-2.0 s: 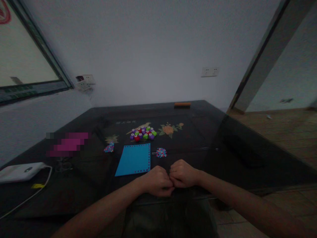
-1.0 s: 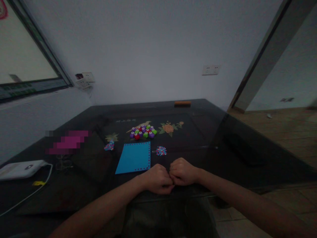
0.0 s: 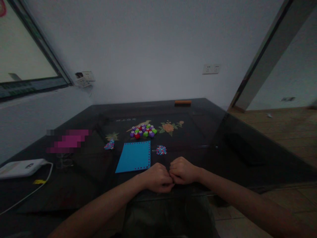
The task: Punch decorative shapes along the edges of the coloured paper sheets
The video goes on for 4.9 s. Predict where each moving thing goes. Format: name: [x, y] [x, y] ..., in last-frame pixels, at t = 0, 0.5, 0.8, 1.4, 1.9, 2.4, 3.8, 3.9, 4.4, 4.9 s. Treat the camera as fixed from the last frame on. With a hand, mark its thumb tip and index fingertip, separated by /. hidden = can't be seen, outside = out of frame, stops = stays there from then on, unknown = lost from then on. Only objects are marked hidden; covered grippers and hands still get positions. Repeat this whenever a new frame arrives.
left hand: [172, 185]/[166, 186] [172, 184]/[165, 186] [172, 185]/[165, 186] [172, 184]/[166, 186] [172, 184]/[166, 186] [173, 184]/[166, 186] [130, 154]/[130, 153] [130, 154]/[130, 153] [130, 149]/[130, 149] [131, 150]/[132, 142]
right hand: [170, 176]/[175, 178] [170, 176]/[175, 178] [170, 176]/[176, 179] [170, 175]/[175, 178] [171, 175]/[175, 178] [171, 172]/[176, 176] [145, 156]/[143, 148] [145, 156]/[144, 149] [145, 153]/[144, 145] [144, 149]/[146, 141]

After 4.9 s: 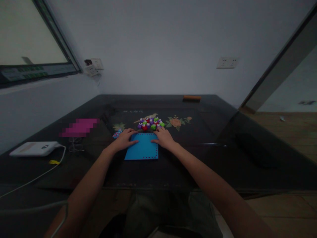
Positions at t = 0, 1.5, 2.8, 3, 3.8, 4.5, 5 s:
blue paper sheet with punched edges: [143, 146] [143, 145] [152, 129] [157, 124] [165, 118] [160, 123] [159, 123]
left hand: [138, 141]/[139, 133] [137, 137]/[137, 132] [139, 133]/[139, 136] [136, 134]/[134, 135] [136, 136]/[135, 136] [138, 131]/[136, 131] [135, 130]/[133, 130]
right hand: [151, 141]/[153, 133] [153, 138]/[154, 135] [163, 121]/[165, 126] [168, 118]/[169, 122] [177, 115]/[177, 119] [172, 116]/[173, 120] [171, 117]/[171, 120]

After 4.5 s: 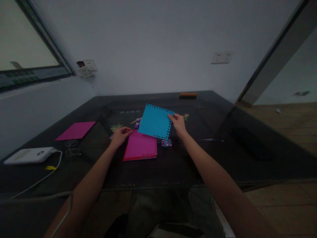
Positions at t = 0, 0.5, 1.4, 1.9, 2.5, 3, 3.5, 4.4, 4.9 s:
blue paper sheet with punched edges: [156, 122] [155, 122] [155, 123] [152, 125] [149, 130] [149, 131] [157, 124] [120, 111] [123, 110]
pink paper sheet with punched edges: [142, 145] [142, 144] [141, 145] [136, 148] stops
left hand: [134, 132]/[132, 132] [132, 130]/[130, 130] [135, 132]/[133, 132] [133, 128]/[136, 130] [145, 143]/[140, 146] [146, 146]/[143, 147] [154, 139]/[153, 134] [133, 121]/[133, 120] [134, 122]/[134, 122]
right hand: [168, 115]/[169, 119] [167, 115]/[167, 119] [166, 116]/[167, 119] [163, 117]/[167, 121] [160, 118]/[164, 124] [159, 118]/[165, 123] [165, 116]/[165, 118] [147, 123]/[147, 125] [138, 128]/[140, 123]

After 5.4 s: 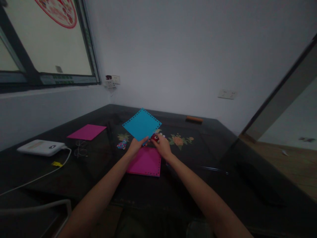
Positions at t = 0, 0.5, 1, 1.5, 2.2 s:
blue paper sheet with punched edges: [142, 124] [160, 130] [163, 129] [164, 131] [165, 131]
small red craft punch: [156, 138] [175, 150] [175, 147] stops
left hand: [149, 138]/[148, 137] [167, 142]/[164, 142] [166, 145]/[163, 137] [167, 146]/[165, 139] [169, 148]/[167, 141]
right hand: [152, 141]/[153, 138] [171, 149]/[172, 145] [173, 148]/[174, 144] stops

